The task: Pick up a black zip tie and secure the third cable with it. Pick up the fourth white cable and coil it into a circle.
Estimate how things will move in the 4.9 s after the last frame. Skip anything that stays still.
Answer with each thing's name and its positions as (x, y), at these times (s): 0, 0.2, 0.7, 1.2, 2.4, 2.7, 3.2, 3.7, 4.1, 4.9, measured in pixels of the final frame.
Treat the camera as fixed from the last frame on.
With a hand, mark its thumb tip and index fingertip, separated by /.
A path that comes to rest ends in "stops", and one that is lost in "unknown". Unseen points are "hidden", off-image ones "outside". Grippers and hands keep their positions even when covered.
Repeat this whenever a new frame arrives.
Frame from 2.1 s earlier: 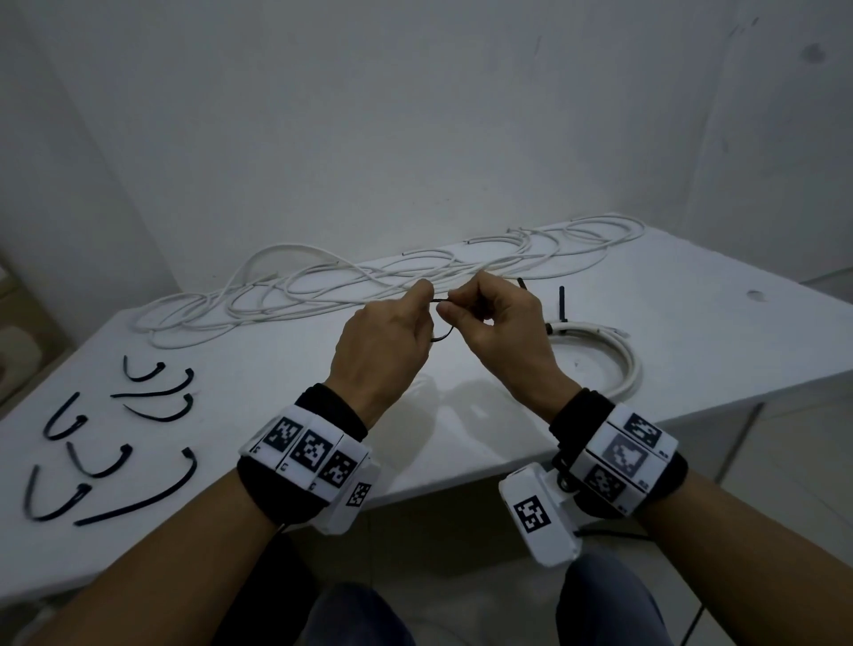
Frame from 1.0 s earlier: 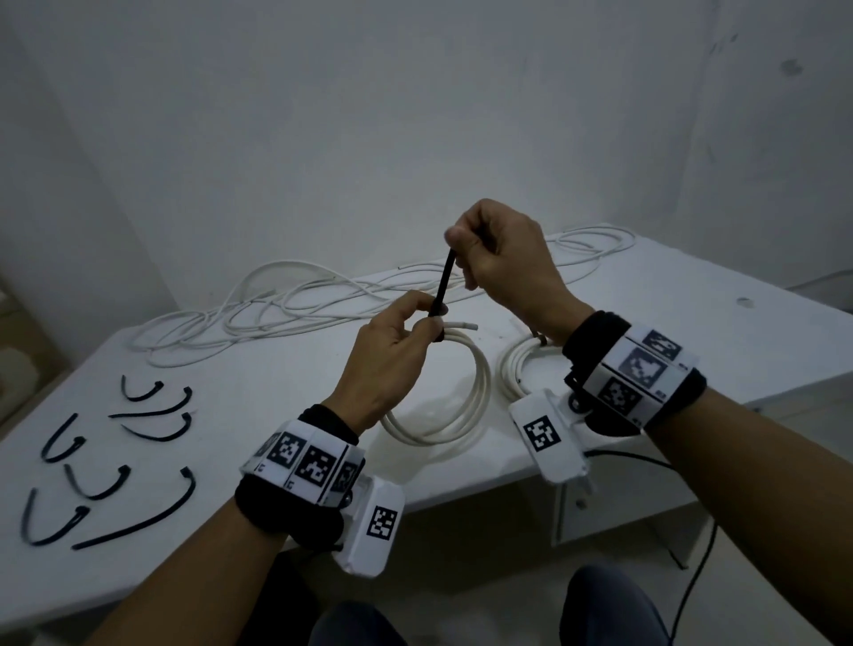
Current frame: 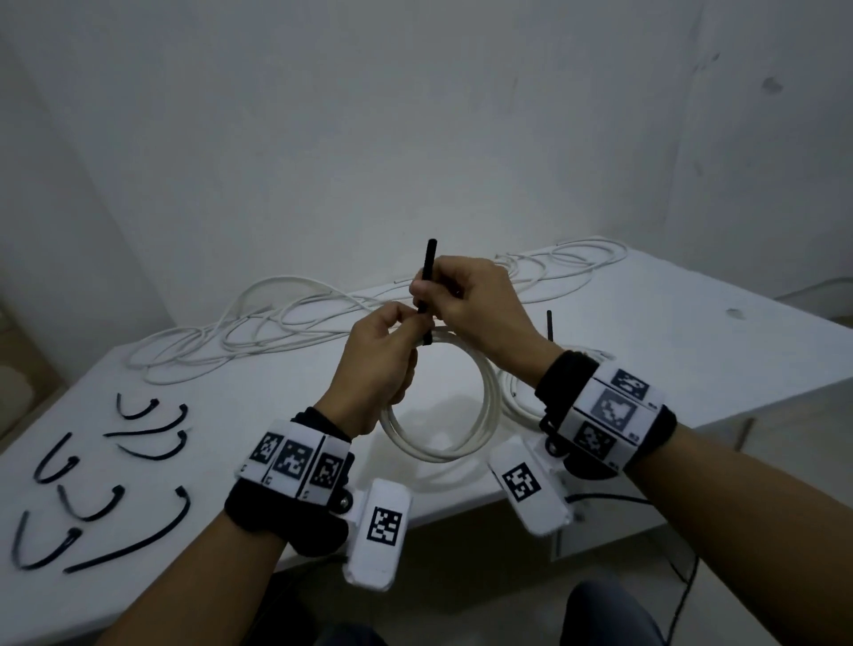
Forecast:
coiled white cable: (441, 396) (443, 402) (456, 395) (539, 380) (563, 387) stops
black zip tie: (428, 286) (433, 285) (435, 280) (532, 292) (559, 320) (558, 318) stops
long white cable: hidden hidden hidden hidden hidden hidden hidden (429, 296) (422, 294) (446, 146)
left hand: (425, 313)/(425, 334) (441, 317)/(432, 338) (443, 317)/(433, 326) (499, 357)/(482, 345) (555, 416)/(553, 403) (555, 421)/(552, 391) (495, 340)/(480, 336) (437, 323)/(423, 313) (419, 326)/(407, 302) (406, 334)/(380, 295)
right hand: (415, 284)/(418, 296) (421, 274)/(438, 293) (470, 331)/(467, 340) (560, 329)/(554, 337) (583, 415)/(583, 416) (584, 410)/(576, 402) (555, 316)/(564, 319) (482, 286)/(483, 287) (452, 305)/(459, 298) (498, 77)/(511, 106)

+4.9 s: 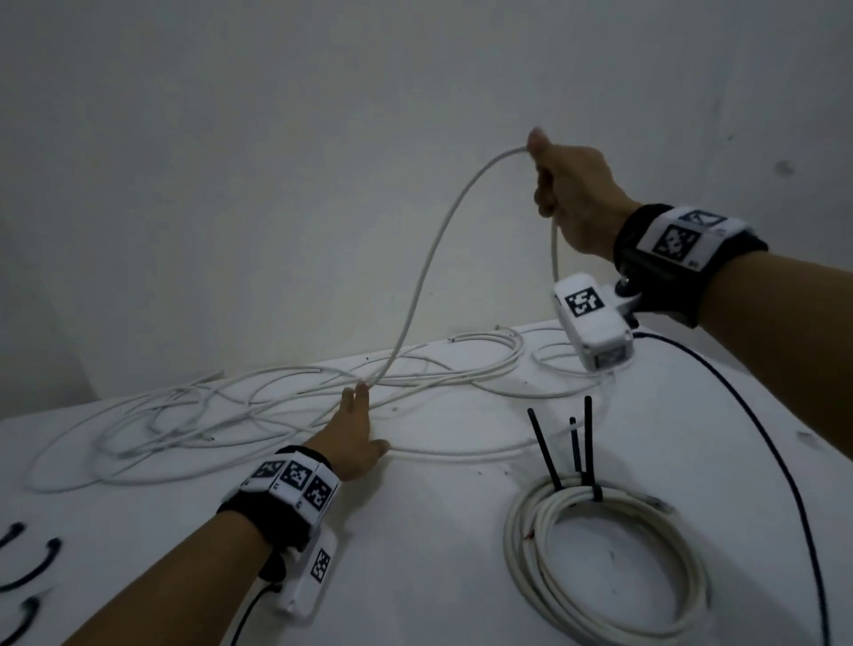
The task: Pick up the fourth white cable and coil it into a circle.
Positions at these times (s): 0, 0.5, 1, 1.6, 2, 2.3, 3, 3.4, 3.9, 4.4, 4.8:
long white cable: (460, 213) (454, 196) (521, 119) (519, 74) (527, 253) (505, 291) (447, 333) (519, 182) (452, 257) (467, 236) (475, 189)
left hand: (387, 440)/(357, 381) (412, 377)/(379, 329) (453, 281)/(462, 335) (411, 178)/(439, 231) (497, 266)/(482, 318) (463, 357)/(444, 388) (406, 353)/(384, 380) (344, 379)/(336, 403) (395, 281)/(391, 306) (416, 309)/(397, 345) (367, 237)/(350, 317)
right hand: (530, 131)/(547, 169) (504, 121)/(531, 156) (610, 41)/(615, 66) (533, 180)/(581, 152) (521, 263)/(495, 171) (532, 254)/(552, 266) (478, 314)/(504, 344) (697, 87)/(688, 120) (518, 278)/(535, 179) (498, 240)/(516, 257) (511, 274)/(513, 279)

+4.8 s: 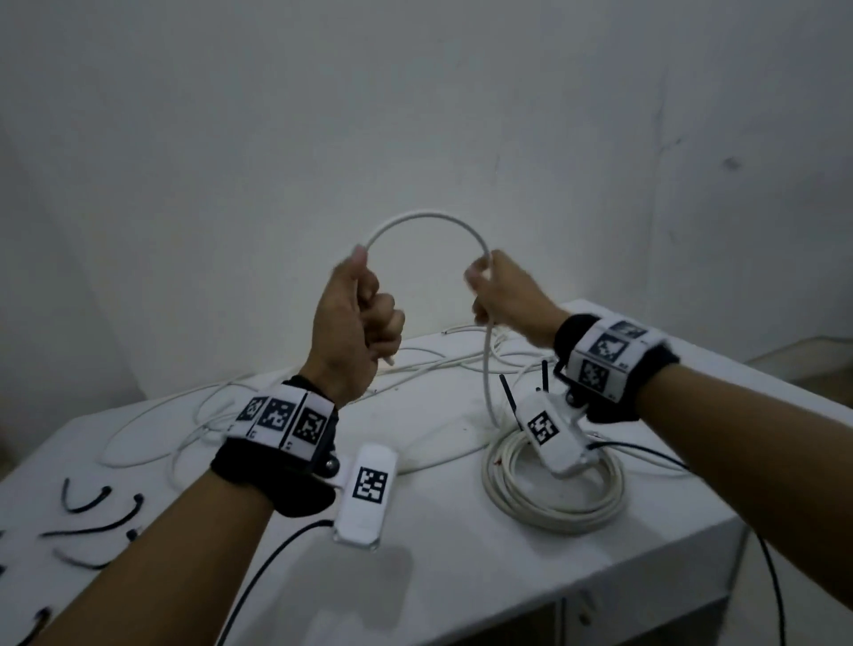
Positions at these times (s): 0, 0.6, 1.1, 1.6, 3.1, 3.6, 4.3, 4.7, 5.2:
long white cable: (426, 216) (378, 377) (388, 381) (388, 380) (365, 335) (392, 373) (411, 404) (397, 389) (385, 406)
left hand: (364, 249)/(356, 299) (381, 294)/(387, 324) (384, 330)/(386, 365) (361, 300)/(356, 332) (322, 277)/(333, 301) (384, 309)/(375, 343) (396, 321)/(393, 361) (373, 308)/(356, 344) (377, 326)/(366, 369)
right hand: (469, 268)/(472, 272) (398, 407)/(414, 397) (431, 337)/(438, 349) (431, 335)/(442, 337) (411, 399)/(415, 393) (409, 343)/(425, 339) (400, 325)/(412, 330) (461, 323)/(470, 336) (488, 295)/(505, 304)

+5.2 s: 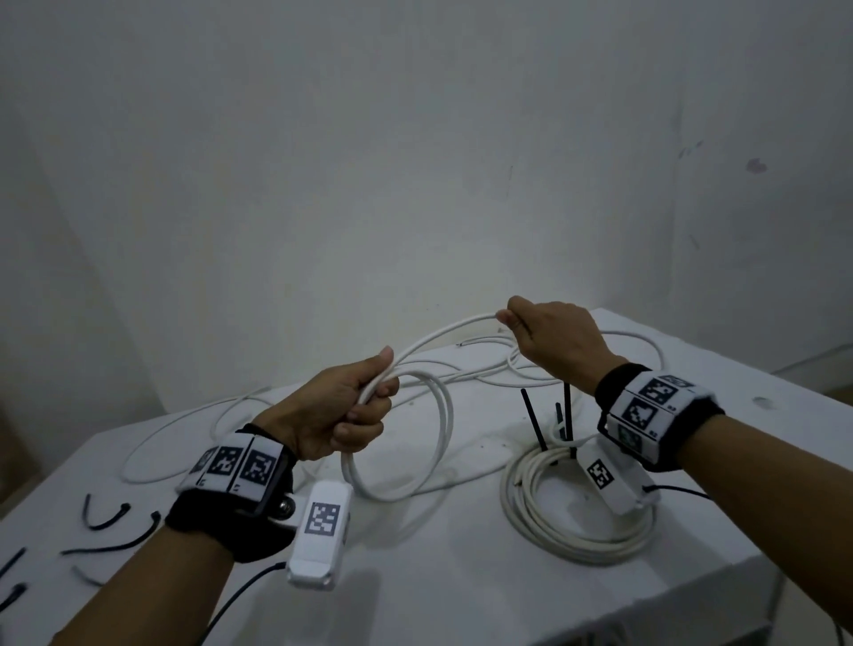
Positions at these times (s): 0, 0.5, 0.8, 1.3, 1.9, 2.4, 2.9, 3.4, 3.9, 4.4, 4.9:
long white cable: (399, 426) (388, 387) (373, 356) (383, 365) (312, 336) (385, 396) (384, 411) (413, 415) (399, 418) (413, 427) (414, 414)
left hand: (390, 344)/(379, 389) (355, 306)/(339, 352) (320, 298)/(324, 328) (356, 291)/(366, 329) (247, 279)/(266, 309) (384, 311)/(397, 353) (396, 338)/(384, 380) (400, 332)/(399, 371) (386, 330)/(382, 369) (397, 341)/(383, 372) (396, 339)/(377, 370)
right hand: (504, 309)/(521, 318) (505, 357)/(517, 369) (495, 384)/(490, 380) (432, 433)/(430, 437) (491, 411)/(479, 402) (406, 402)/(385, 377) (424, 345)/(421, 351) (428, 310)/(438, 312) (414, 372)/(437, 355) (430, 381)/(439, 388) (437, 380)/(442, 399)

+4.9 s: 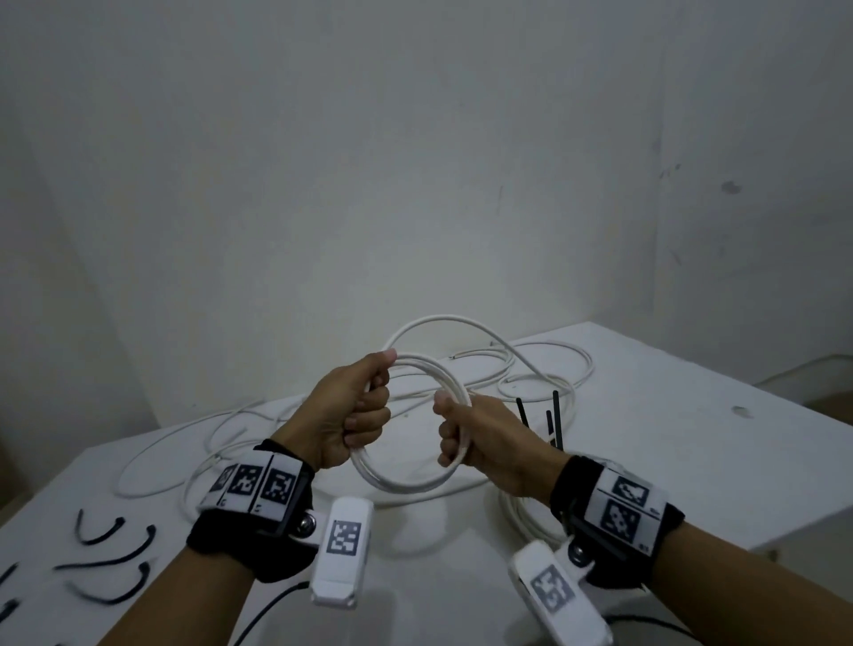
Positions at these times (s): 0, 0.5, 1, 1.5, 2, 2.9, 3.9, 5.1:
long white cable: (411, 424) (354, 400) (321, 383) (352, 377) (364, 401) (417, 456) (408, 462) (389, 487)
left hand: (393, 352)/(375, 381) (326, 326)/(310, 362) (281, 327)/(271, 354) (310, 316)/(308, 345) (348, 334)/(343, 363) (409, 383)/(402, 416) (397, 363)/(387, 410) (400, 403)/(372, 437)
right hand: (433, 391)/(437, 409) (481, 363)/(491, 384) (541, 240)/(552, 247) (508, 356)/(501, 358) (448, 476)/(453, 490) (400, 358)/(418, 361) (420, 379)/(436, 400) (451, 380)/(465, 393)

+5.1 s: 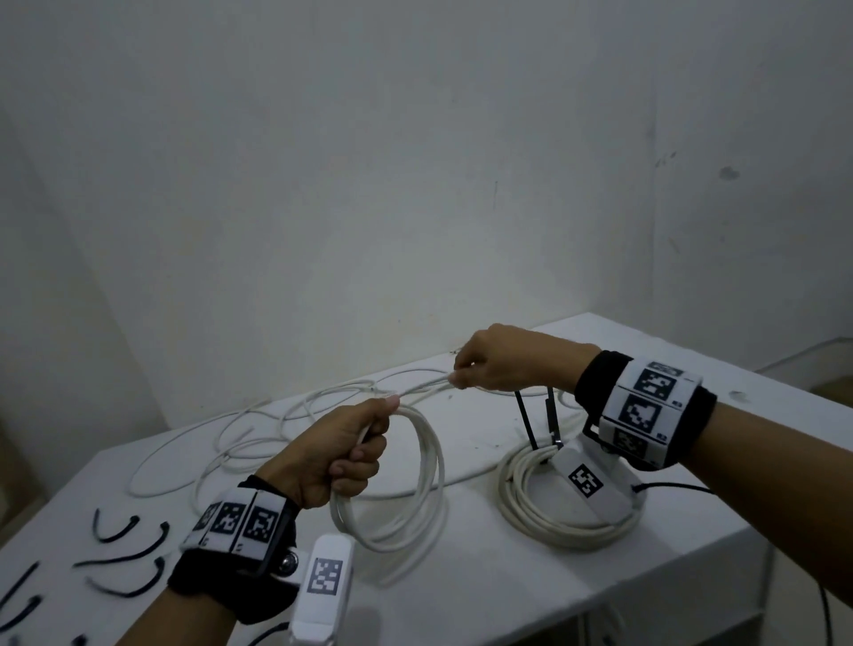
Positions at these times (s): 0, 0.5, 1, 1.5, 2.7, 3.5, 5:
long white cable: (389, 477) (381, 481) (354, 414) (351, 389) (409, 371) (432, 418) (390, 361)
left hand: (398, 396)/(371, 429) (392, 400)/(367, 436) (331, 343)/(340, 371) (301, 339)/(300, 364) (401, 308)/(409, 346) (405, 329)/(406, 382) (332, 313)/(335, 347)
right hand: (447, 372)/(461, 385) (462, 350)/(474, 359) (479, 396)/(458, 352) (493, 389)/(464, 371) (432, 418)/(423, 412) (434, 303)/(453, 306) (415, 407)/(414, 397)

